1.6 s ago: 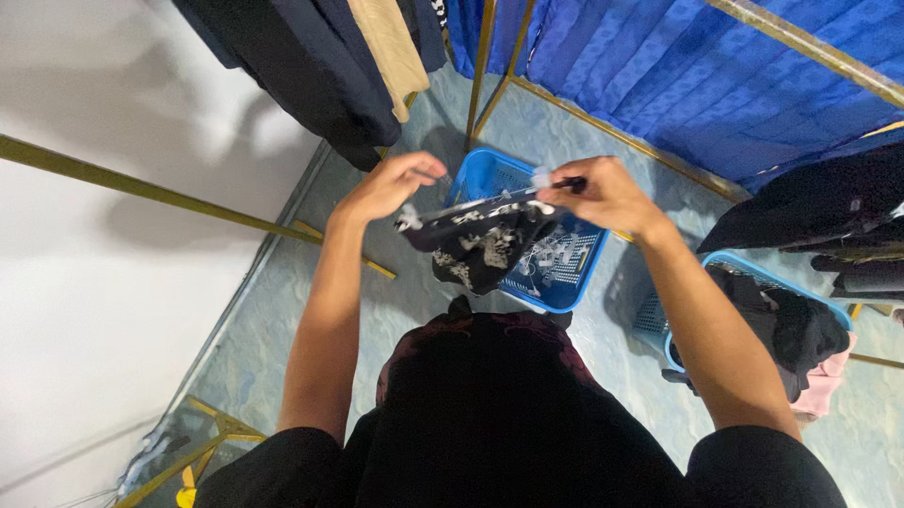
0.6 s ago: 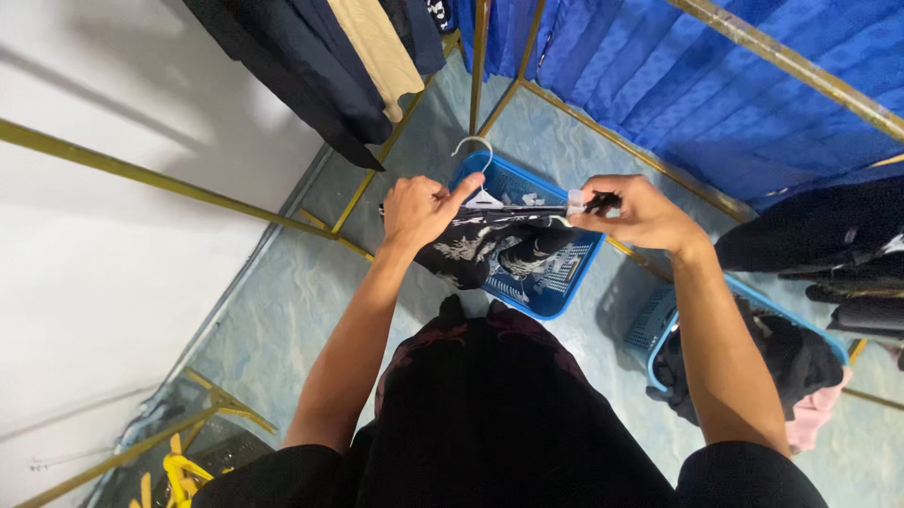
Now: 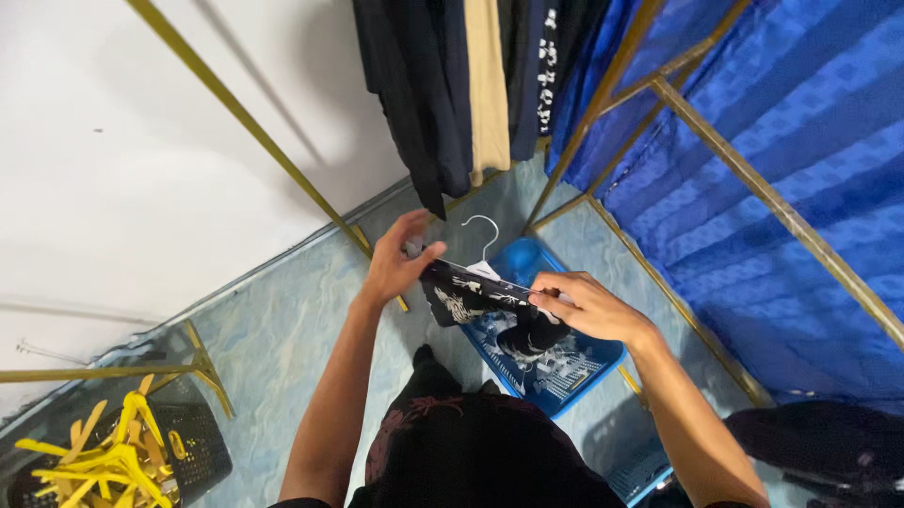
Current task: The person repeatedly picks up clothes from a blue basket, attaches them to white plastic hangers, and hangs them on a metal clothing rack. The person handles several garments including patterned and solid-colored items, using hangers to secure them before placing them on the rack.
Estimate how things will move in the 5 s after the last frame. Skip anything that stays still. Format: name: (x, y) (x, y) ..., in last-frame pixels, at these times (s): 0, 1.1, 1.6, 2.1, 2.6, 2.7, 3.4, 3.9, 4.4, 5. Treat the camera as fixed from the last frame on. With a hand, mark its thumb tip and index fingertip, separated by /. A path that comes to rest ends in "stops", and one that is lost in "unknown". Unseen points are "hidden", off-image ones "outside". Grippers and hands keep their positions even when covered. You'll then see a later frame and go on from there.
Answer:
black and white floral garment: (487, 310) (421, 133) (426, 69) (435, 42) (421, 42) (417, 45) (406, 70) (408, 71) (422, 82) (421, 45)
white clip hanger: (480, 271) outside outside outside stops
left hand: (441, 250)/(426, 224) outside outside outside (392, 73)/(375, 38) (383, 65)/(367, 34) outside outside outside outside
right hand: (531, 297)/(540, 306) outside outside outside (410, 32)/(425, 31) (409, 30)/(427, 31) outside outside outside outside

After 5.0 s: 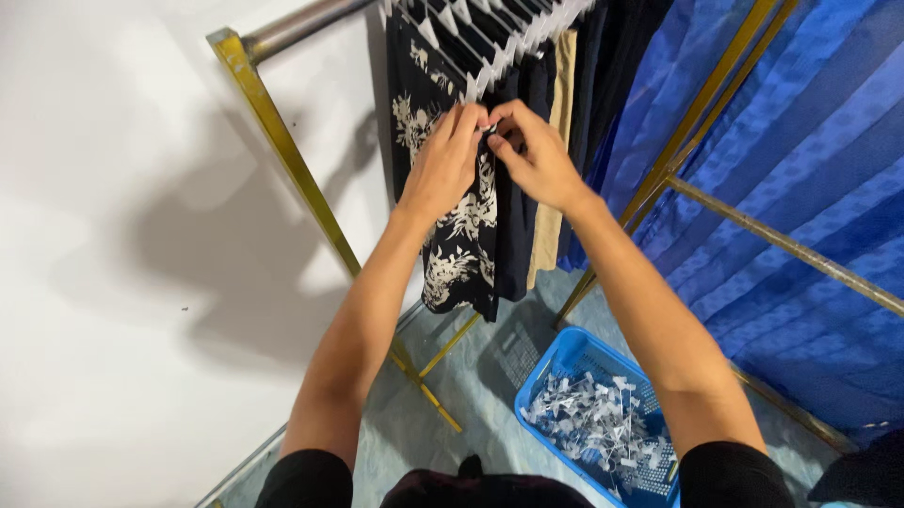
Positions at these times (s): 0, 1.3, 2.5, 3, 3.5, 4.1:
black and white floral garment: (459, 219) (448, 223) (479, 319) (479, 319) (479, 319) hidden
left hand: (475, 137)/(477, 123) (493, 285)/(491, 273) (558, 431)/(556, 426) (569, 435)/(574, 434) (554, 428)/(557, 427) (554, 438)/(547, 417)
right hand: (490, 140)/(492, 123) (509, 250)/(518, 240) (585, 471)/(584, 466) (581, 458)/(583, 449) (577, 445)/(583, 432) (591, 439)/(597, 429)

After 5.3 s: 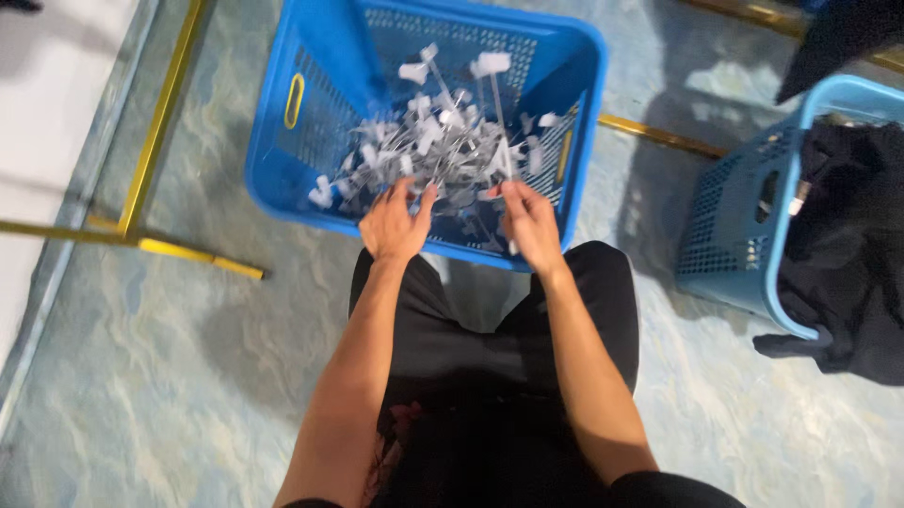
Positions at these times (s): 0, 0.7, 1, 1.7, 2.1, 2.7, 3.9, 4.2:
white clip hanger: (501, 155) (571, 219) (611, 293) (607, 202) (603, 198) (636, 215) (843, 196) (807, 209)
black shorts: hidden hidden hidden hidden hidden hidden (849, 252) outside
left hand: (427, 191)/(413, 184) (565, 245)/(561, 219) (596, 297)/(596, 285) (599, 223)/(596, 206) (599, 218)/(589, 202) (632, 235)/(620, 215) (802, 209)/(820, 220) (802, 243)/(800, 231)
right hand: (508, 185)/(490, 200) (574, 271)/(562, 275) (712, 248)/(691, 214) (627, 295)/(624, 263) (620, 291)/(670, 265) (653, 315)/(658, 295) (782, 260)/(815, 244) (805, 309)/(823, 286)

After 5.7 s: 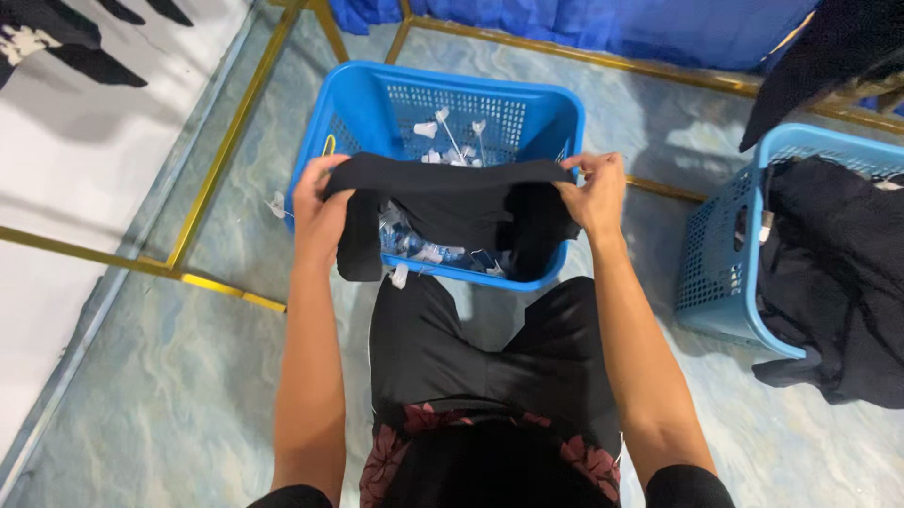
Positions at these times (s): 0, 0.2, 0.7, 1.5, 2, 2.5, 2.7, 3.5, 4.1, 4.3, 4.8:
white clip hanger: (332, 240) (322, 192) (395, 243) (393, 208) (413, 236) (388, 211) (359, 193) (374, 210) (474, 245) (511, 233) (538, 239)
black shorts: (452, 205) (429, 214) (443, 214) (505, 240) (510, 246) (501, 237) (495, 219) (483, 241) (475, 219) stops
left hand: (355, 186)/(345, 159) (345, 179)/(356, 175) (400, 193)/(410, 192) (489, 264)/(465, 171) (494, 259)/(488, 229) (452, 228)/(440, 221) (435, 181)/(425, 183) (394, 215)/(399, 203) (463, 223)/(458, 189) (439, 224)/(441, 199) (481, 235)/(484, 216)
right hand: (554, 178)/(571, 170) (525, 195)/(538, 183) (497, 213)/(498, 203) (521, 243)/(521, 247) (544, 285)/(532, 260) (558, 266)/(559, 240) (602, 219)/(596, 195) (536, 266)/(541, 239) (506, 259)/(503, 251) (559, 256)/(551, 260) (557, 230)/(591, 223)

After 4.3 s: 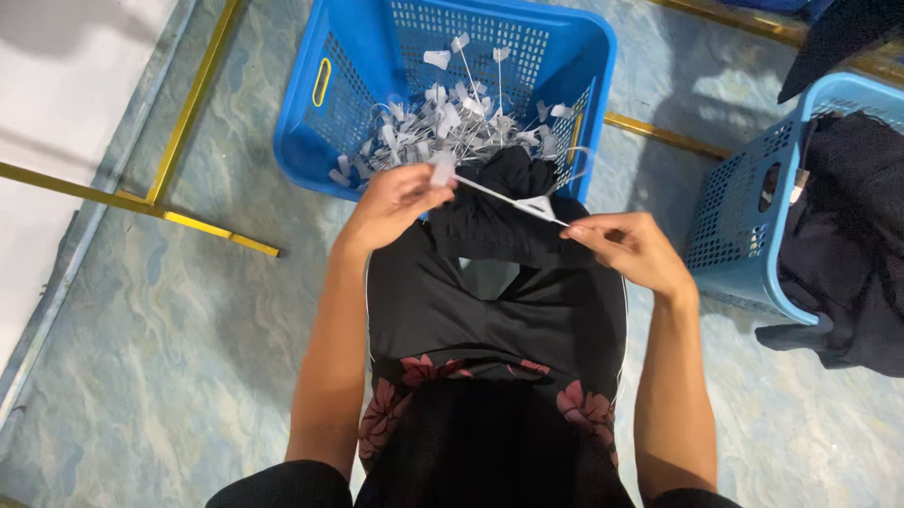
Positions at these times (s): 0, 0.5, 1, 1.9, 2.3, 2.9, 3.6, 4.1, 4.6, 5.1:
white clip hanger: (530, 206) (560, 215) (570, 237) (575, 186) (553, 172) (538, 187) (515, 178) (497, 156) (462, 164) (466, 176)
black shorts: (508, 214) (508, 214) (508, 181) (511, 190) (520, 186) (523, 187) (522, 188) (508, 202) (488, 209) (492, 217)
left hand: (449, 191)/(451, 161) (493, 205)/(496, 182) (458, 216)/(451, 208) (486, 189)/(474, 175) (489, 176)/(492, 161) (490, 185)/(498, 167) (484, 172)/(483, 156) (415, 162)/(417, 153) (380, 186)/(381, 180) (405, 195)/(381, 184)
right hand: (579, 234)/(568, 237) (586, 208)/(626, 203) (484, 223)/(484, 188) (519, 189)/(537, 169) (531, 169)/(549, 162) (516, 176)/(529, 177) (520, 173)/(537, 127) (530, 277)/(541, 232) (541, 211)/(559, 175) (542, 183)/(540, 176)

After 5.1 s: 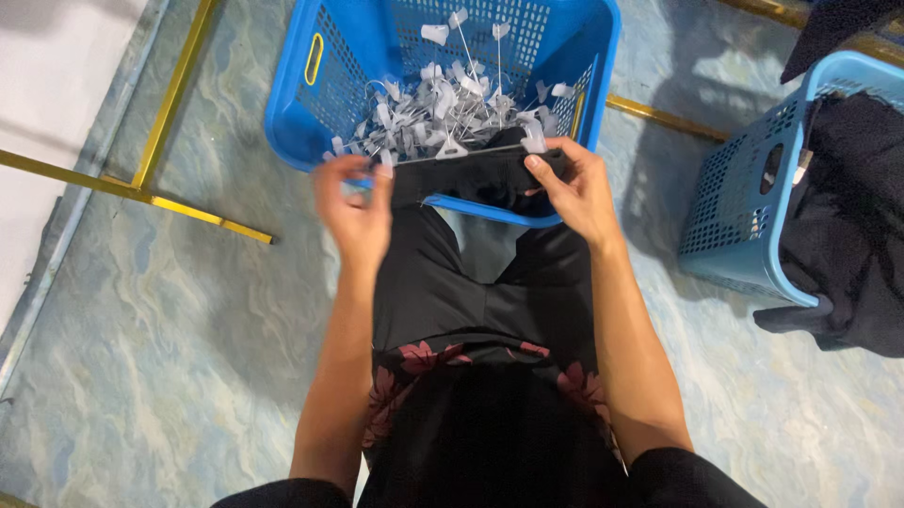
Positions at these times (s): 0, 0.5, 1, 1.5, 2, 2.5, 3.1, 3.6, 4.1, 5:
white clip hanger: (452, 151) (452, 152) (451, 159) (456, 164) (484, 131) (518, 29) hidden hidden hidden hidden
black shorts: (473, 179) (499, 178) (507, 178) (507, 182) (494, 165) (521, 113) hidden hidden hidden hidden
left hand: (389, 171)/(364, 159) (511, 148)/(516, 120) (508, 130)/(515, 120) (526, 147)/(523, 124) (426, 139)/(406, 106) (383, 94)/(355, 17) unknown
right hand: (529, 158)/(527, 151) (531, 177)/(530, 146) (545, 150)/(542, 139) (542, 147)/(539, 131) (590, 139)/(597, 118) (702, 58)/(713, 20) unknown

